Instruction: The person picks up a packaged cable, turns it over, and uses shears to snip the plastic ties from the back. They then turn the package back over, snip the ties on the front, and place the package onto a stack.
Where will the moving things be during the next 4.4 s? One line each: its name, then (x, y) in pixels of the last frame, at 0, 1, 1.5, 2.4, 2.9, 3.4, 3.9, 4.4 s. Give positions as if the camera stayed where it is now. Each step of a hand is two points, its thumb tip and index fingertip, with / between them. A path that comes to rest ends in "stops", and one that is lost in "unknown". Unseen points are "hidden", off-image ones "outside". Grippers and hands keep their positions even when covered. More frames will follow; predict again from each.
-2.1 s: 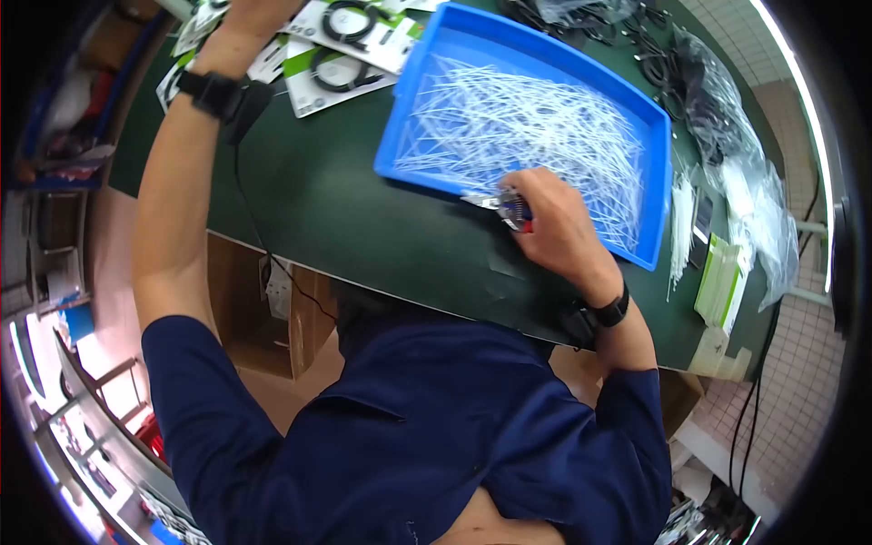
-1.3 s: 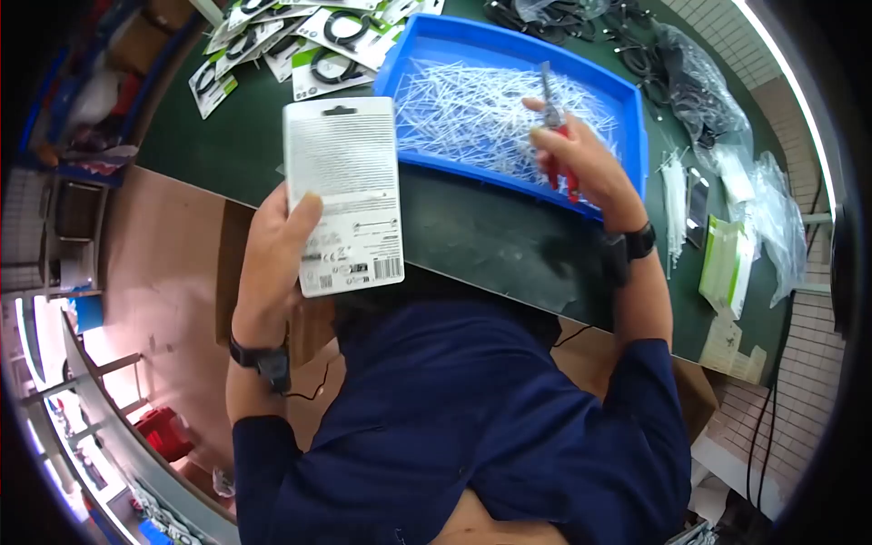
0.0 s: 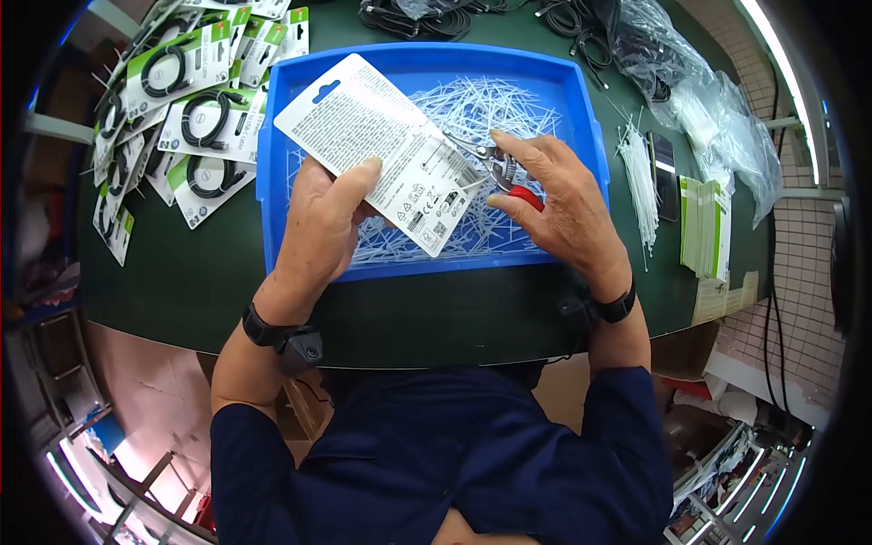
red-handled shears: (499, 169) (471, 187) (466, 192) (458, 208) (474, 203) (471, 206) (463, 211) (467, 221)
carded USB-C cable package: (384, 154) (373, 176) (382, 182) (387, 191) (354, 166) (355, 162) (355, 159) (366, 160)
left hand: (372, 156)/(379, 131) (371, 178)/(382, 153) (392, 189)/(405, 166) (388, 176)/(403, 171) (338, 149)/(360, 142) (342, 151)/(360, 138) (347, 157)/(361, 136) (364, 168)/(377, 148)
right hand: (499, 201)/(503, 131) (485, 227)/(488, 153) (481, 232)/(482, 165) (472, 234)/(462, 183) (493, 235)/(480, 175) (491, 240)/(478, 177) (482, 246)/(474, 181) (488, 257)/(478, 199)

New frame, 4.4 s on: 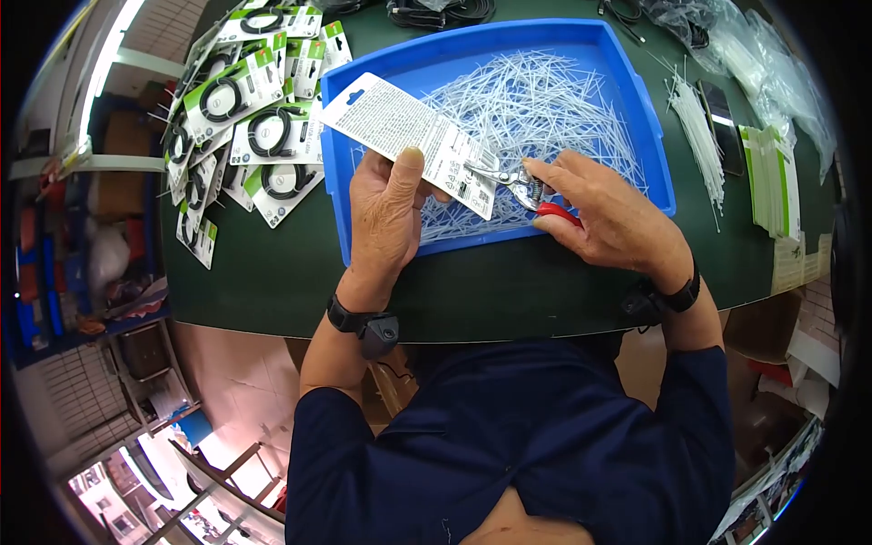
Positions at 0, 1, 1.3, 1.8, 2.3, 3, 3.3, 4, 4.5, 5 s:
red-handled shears: (522, 188) (505, 195) (502, 198) (524, 157) (457, 231) (460, 211) (482, 190) (497, 189) (550, 162) (560, 105)
carded USB-C cable package: (413, 142) (426, 140) (414, 141) (318, 139) (283, 200) (302, 202) (325, 206) (377, 218) (277, 279) (286, 373)
left hand: (409, 148)/(423, 131) (460, 192)/(431, 140) (444, 191)/(421, 148) (279, 110)/(314, 91) (291, 129)/(326, 161) (313, 142)/(339, 162) (325, 141)/(337, 163) (394, 158)/(403, 185) (242, 228)/(265, 247) (280, 385)/(283, 376)
right hand: (547, 222)/(529, 165) (534, 237)/(510, 165) (526, 238)/(501, 170) (538, 213)/(509, 129) (493, 265)/(452, 196) (494, 239)/(450, 183) (482, 226)/(456, 168) (454, 228)/(462, 200) (496, 192)/(496, 167) (535, 137)/(527, 100)

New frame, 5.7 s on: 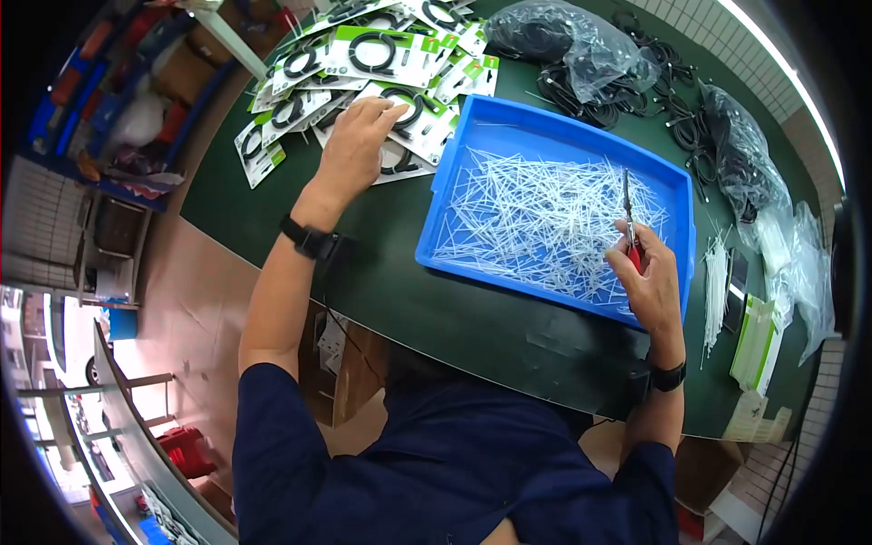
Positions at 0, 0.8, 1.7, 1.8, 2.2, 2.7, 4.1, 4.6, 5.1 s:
red-handled shears: (631, 234) (606, 227) (598, 237) (598, 237) (591, 249) (592, 275) (571, 296) (573, 288) (575, 287)
carded USB-C cable package: (409, 120) (417, 112) (541, 191) (540, 192) (538, 206) (528, 191) (534, 218) (543, 219) (549, 214)
left hand: (376, 133)/(397, 109) (412, 93)/(417, 81) (544, 197)/(553, 184) (547, 201)/(555, 187) (551, 202)/(557, 192) (527, 173)/(536, 164) (541, 233)/(548, 215) (552, 240)/(554, 218) (563, 235)/(562, 215)
right hand: (615, 254)/(619, 219) (596, 266)/(617, 208) (590, 274)/(625, 219) (589, 274)/(624, 219) (584, 282)/(612, 233) (592, 308)/(611, 256) (567, 336)/(591, 278) (569, 327)/(595, 271) (566, 324)/(594, 272)

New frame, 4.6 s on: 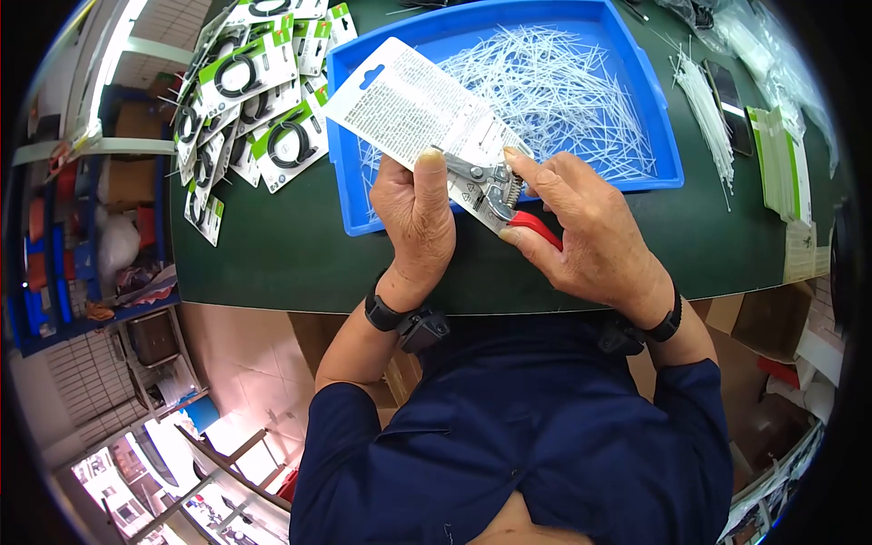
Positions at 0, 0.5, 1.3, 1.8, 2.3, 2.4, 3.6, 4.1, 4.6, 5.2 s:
red-handled shears: (496, 187) (499, 183) (468, 180) (439, 208) (460, 210) (467, 200) (512, 270) (501, 294) (551, 140) (566, 125)
carded USB-C cable package: (431, 129) (436, 118) (279, 176) (280, 187) (303, 187) (310, 187) (406, 189) (343, 193) (248, 335) hidden
left hand: (423, 151)/(433, 123) (434, 138)/(441, 114) (265, 110)/(300, 140) (272, 103)/(314, 162) (297, 110)/(333, 161) (307, 110)/(337, 156) (413, 135)/(429, 168) (317, 129)/(338, 161) (205, 318)/(239, 321) (286, 197)/(254, 177)
right hand: (519, 232)/(510, 155) (513, 229)/(513, 155) (510, 219)/(478, 141) (481, 246)/(451, 179) (505, 234)/(461, 178) (493, 229)/(461, 172) (473, 219)/(473, 208) (471, 257)/(462, 244) (533, 143)/(532, 114) (537, 148)/(533, 89)

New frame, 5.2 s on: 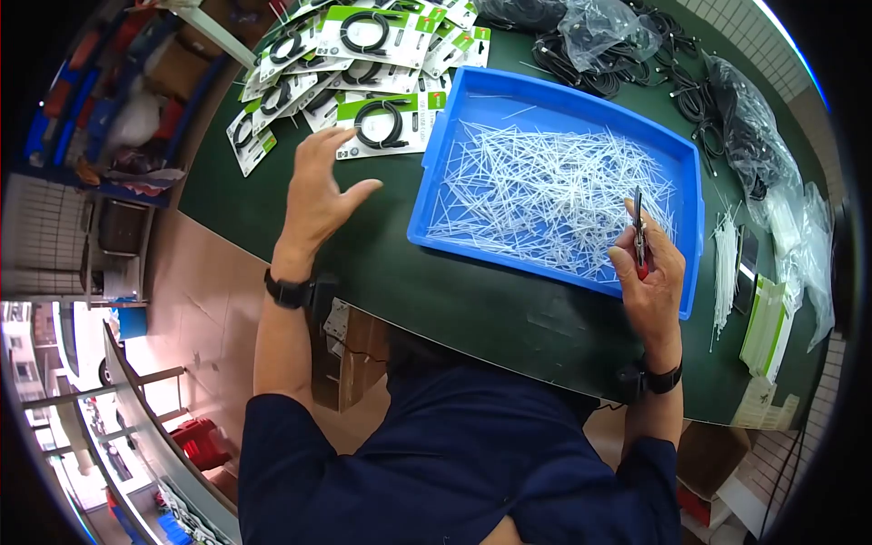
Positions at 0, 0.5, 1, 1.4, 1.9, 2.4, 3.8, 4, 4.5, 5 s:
red-handled shears: (639, 243) (647, 236) (611, 233) (599, 228) (600, 224) (594, 247) (571, 260) (566, 256) (567, 257) (639, 219)
carded USB-C cable package: (383, 125) (364, 112) (339, 107) (524, 162) (548, 178) (547, 205) (542, 195) (544, 194) (550, 192) (509, 102)
left hand: (364, 173)/(345, 136) (382, 141)/(375, 103) (335, 102)/(334, 89) (500, 134)/(517, 125) (534, 162)/(545, 147) (541, 178)/(554, 170) (527, 168)/(542, 159) (534, 175)/(546, 162) (534, 178)/(545, 159) (491, 109)/(493, 89)
right hand: (609, 249)/(629, 203) (623, 251)/(630, 205) (597, 268)/(620, 203) (594, 267)/(619, 205) (591, 262)/(622, 202) (587, 278)/(612, 226) (566, 297)/(591, 234) (561, 293)/(586, 228) (561, 293)/(588, 234) (617, 256)/(651, 186)

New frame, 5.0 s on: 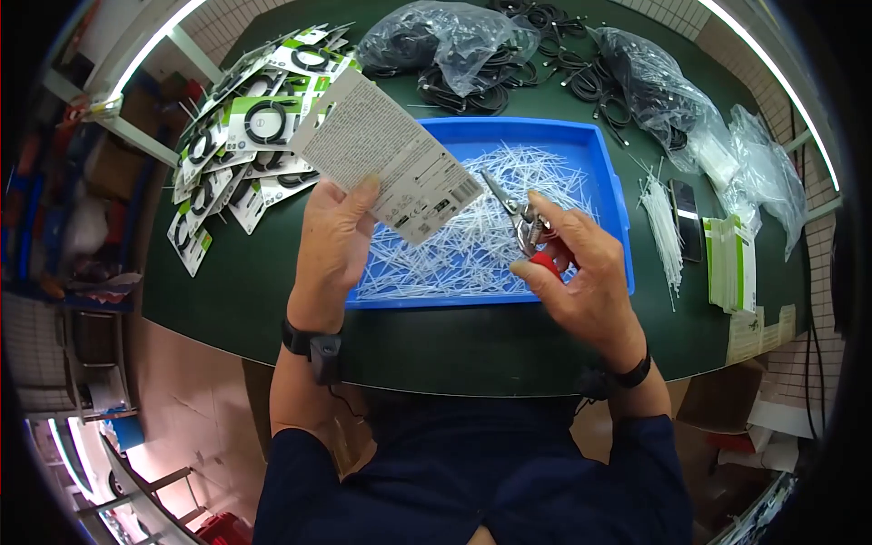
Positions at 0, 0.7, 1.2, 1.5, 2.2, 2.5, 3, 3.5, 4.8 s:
red-handled shears: (527, 229) (435, 280) (428, 292) (429, 293) (473, 270) (477, 275) (486, 284) (515, 228) (506, 218)
carded USB-C cable package: (386, 159) (309, 231) (308, 238) (310, 241) (368, 249) (375, 252) (271, 259) (249, 387) hidden
left hand: (367, 173)/(370, 151) (327, 163)/(338, 208) (314, 161)/(341, 221) (308, 167)/(346, 226) (360, 206)/(384, 228) (372, 210)/(393, 234) (253, 208)/(285, 237) (171, 385)/(194, 375) (283, 122)/(281, 109)
right hand: (517, 270)/(529, 194) (457, 316)/(442, 253) (453, 327)/(434, 269) (453, 325)/(432, 269) (432, 291)/(448, 261) (435, 286)/(452, 261) (459, 293)/(461, 275) (496, 257)/(491, 202) (504, 247)/(506, 188)

